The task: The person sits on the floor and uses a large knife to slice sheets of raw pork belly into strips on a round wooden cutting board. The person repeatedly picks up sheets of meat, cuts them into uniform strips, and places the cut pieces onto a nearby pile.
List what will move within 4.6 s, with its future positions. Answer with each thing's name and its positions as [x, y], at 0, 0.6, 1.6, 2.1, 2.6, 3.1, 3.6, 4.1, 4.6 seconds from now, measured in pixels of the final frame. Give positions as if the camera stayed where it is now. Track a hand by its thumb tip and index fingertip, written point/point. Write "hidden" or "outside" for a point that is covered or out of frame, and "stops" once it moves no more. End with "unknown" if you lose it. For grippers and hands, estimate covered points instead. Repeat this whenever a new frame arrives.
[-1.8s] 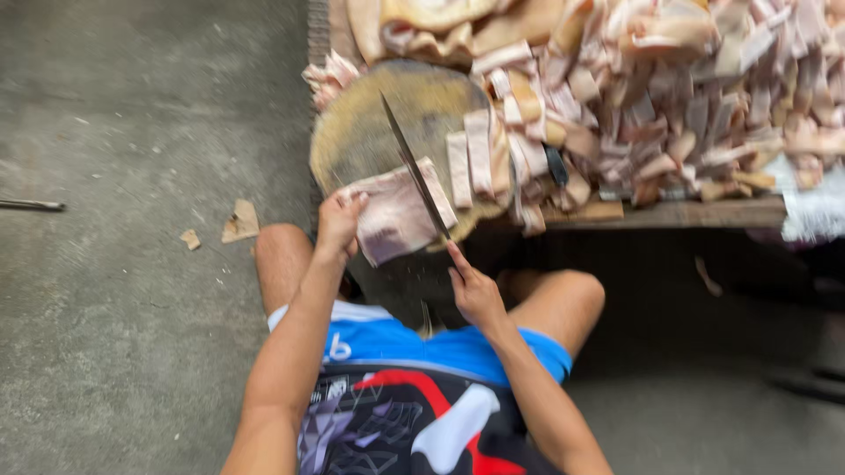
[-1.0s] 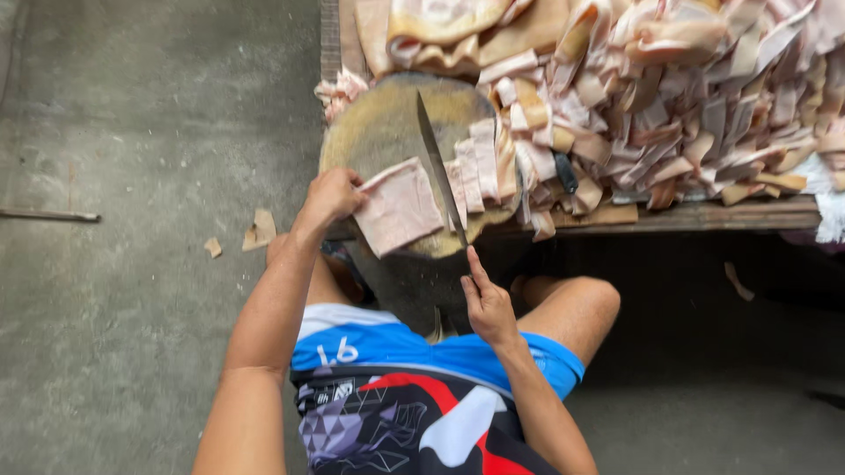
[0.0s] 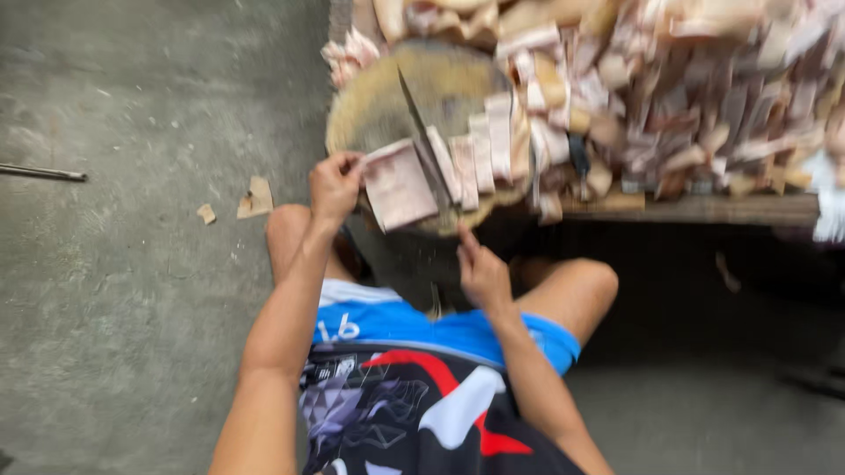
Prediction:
large knife: [430, 161] [416, 169] [409, 157] [550, 121] [421, 189] [552, 211] [593, 202] [604, 193] [755, 127]
small bunch of pork strips: [483, 150] [483, 150] [483, 150] [483, 150] [483, 150] [496, 159] [492, 161] [502, 131] [766, 25]
left hand: [362, 165]/[363, 159] [369, 166]/[366, 160] [357, 172]/[358, 162] [360, 183]/[361, 176] [389, 189]/[383, 172] [403, 204]/[471, 159] [432, 202]/[514, 196] [484, 193]/[491, 161] [745, 2]/outside
right hand: [459, 255]/[461, 225] [434, 259]/[439, 224] [431, 258]/[438, 223] [474, 274]/[475, 257] [441, 271]/[462, 232] [541, 265]/[533, 275] [560, 268]/[549, 277] [558, 278]/[546, 285] [696, 186]/[678, 195]

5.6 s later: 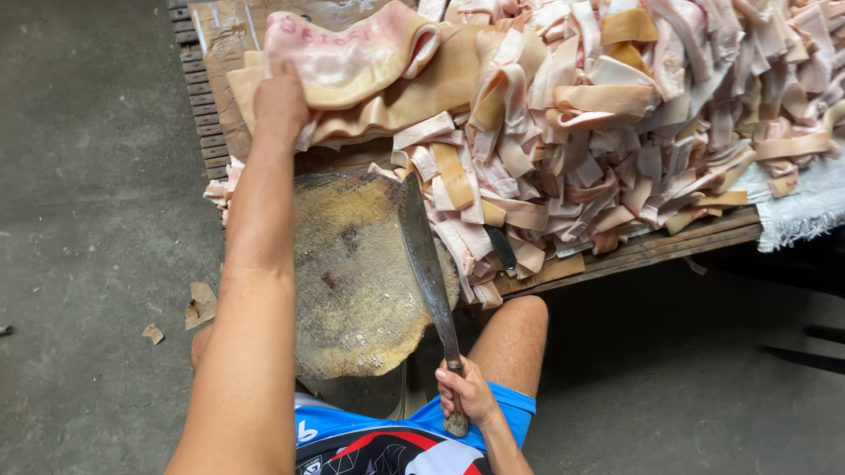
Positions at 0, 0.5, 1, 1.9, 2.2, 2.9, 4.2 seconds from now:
large knife: [433, 290] [443, 281] [461, 270] [511, 294] [472, 249] [722, 367] [403, 244]
long pork belly sheet: [346, 59] [379, 150] [371, 190] [361, 240] [337, 254] [349, 252] [343, 252]
left hand: [294, 105]/[288, 64] [321, 54]/[345, 43] unknown
right hand: [439, 370]/[445, 375] [446, 347]/[450, 353] [462, 337]/[465, 343] [509, 375]/[509, 355] [492, 360]/[512, 315] [552, 436]/[542, 392] [442, 323]/[440, 291]

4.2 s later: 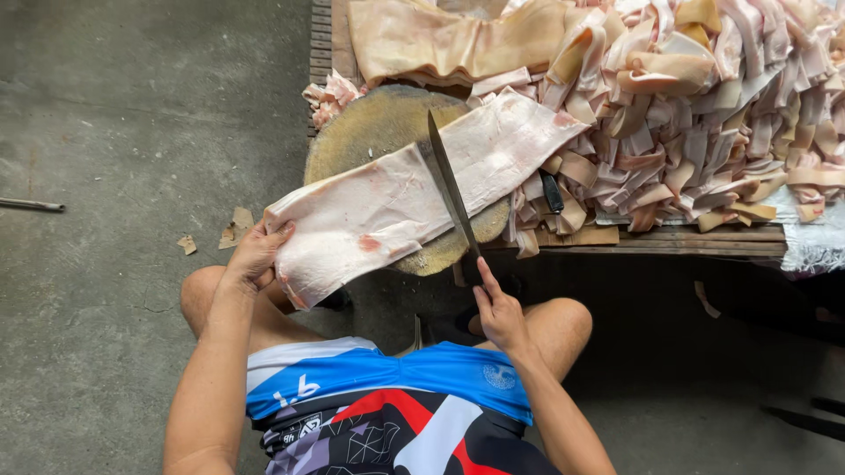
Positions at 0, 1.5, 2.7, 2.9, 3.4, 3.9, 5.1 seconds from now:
large knife: [457, 205] [455, 209] [416, 193] [461, 133] [420, 180] [492, 161] [539, 154]
long pork belly sheet: [412, 191] [365, 226] [373, 224] [374, 218] [368, 211] [358, 205] [380, 208]
left hand: [291, 221]/[293, 209] [304, 225]/[307, 212] [322, 222]/[325, 205] [323, 216]/[326, 200] [322, 208]/[323, 193] [308, 197]/[313, 181] [336, 207]/[341, 192]
right hand: [475, 284]/[481, 251] [464, 279]/[473, 245] [435, 279]/[439, 245] [480, 284]/[488, 244] [451, 272]/[452, 244] [491, 271]/[505, 236] [503, 307]/[506, 269]

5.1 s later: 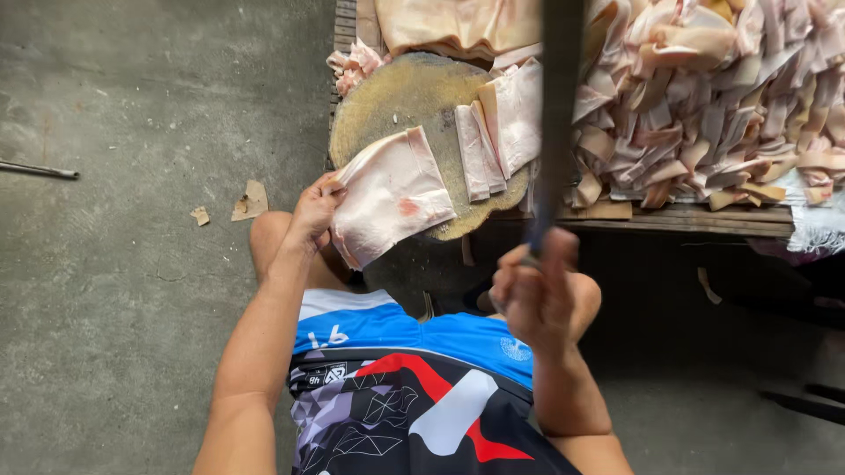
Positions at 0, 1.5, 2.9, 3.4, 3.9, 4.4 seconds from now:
large knife: [554, 132] [643, 126] [437, 182] [447, 146] [638, 139] [440, 181]
long pork belly sheet: [389, 195] [400, 191] [395, 194] [411, 187] [406, 188] [388, 184]
left hand: [347, 193]/[352, 179] [369, 176]/[369, 164] [364, 176]/[365, 161] [376, 168]/[378, 161] [368, 164]/[369, 156] [352, 153]/[352, 149]
right hand: [515, 282]/[519, 245] [544, 284]/[602, 246] [453, 268]/[457, 239] [463, 252]/[469, 220] [516, 283]/[522, 254] [463, 268]/[471, 238]

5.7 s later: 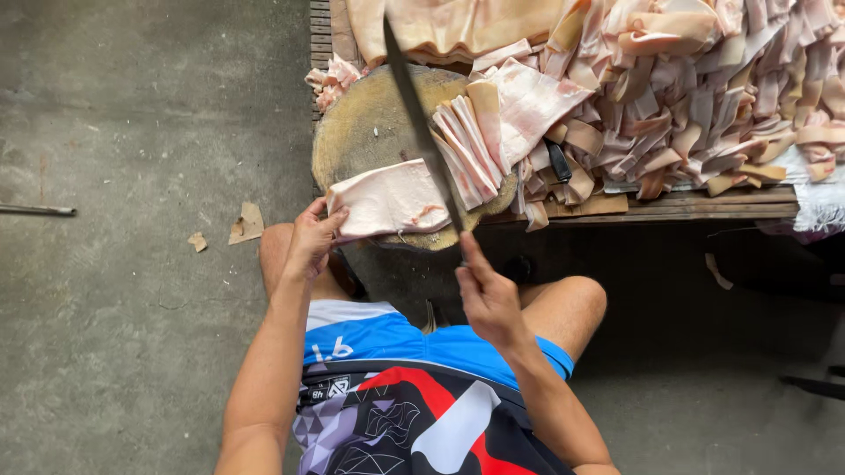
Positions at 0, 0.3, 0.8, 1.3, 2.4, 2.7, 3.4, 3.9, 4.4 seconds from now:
large knife: [430, 148] [429, 153] [428, 160] [592, 145] [442, 215] [436, 193] [405, 180] [513, 118] [432, 153]
left hand: [348, 204]/[345, 193] [346, 203]/[346, 193] [363, 213]/[365, 207] [357, 206]/[357, 198] [353, 203]/[362, 182] [377, 184]/[371, 165] [372, 185]/[364, 172] [369, 187]/[356, 179] [364, 200]/[357, 186]
right hand: [462, 271]/[473, 232] [462, 280]/[467, 256] [454, 268]/[459, 235] [494, 303]/[509, 269] [457, 279]/[467, 247] [455, 284]/[464, 248] [436, 268]/[438, 234] [470, 291]/[485, 263] [456, 265]/[468, 224]

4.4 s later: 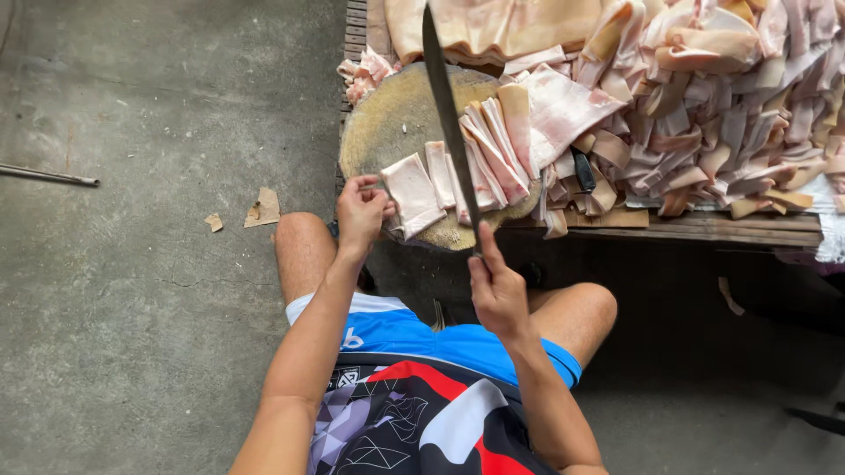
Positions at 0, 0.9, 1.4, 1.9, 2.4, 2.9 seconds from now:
large knife: [457, 145] [545, 215] [591, 216] [579, 220] [610, 235] [627, 249]
large bunch of pork strips: [483, 158] [490, 155] [494, 155] [487, 153] [496, 105] hidden
left hand: [382, 188]/[376, 174] [448, 179]/[448, 145] [476, 177]/[497, 169] [464, 207]/[470, 173] [437, 125]/[441, 125] [679, 77]/[652, 79]
right hand: [473, 259]/[487, 219] [521, 283]/[533, 251] [557, 276]/[559, 248] [551, 277]/[554, 249] [571, 296]/[572, 268] [572, 300]/[582, 274]

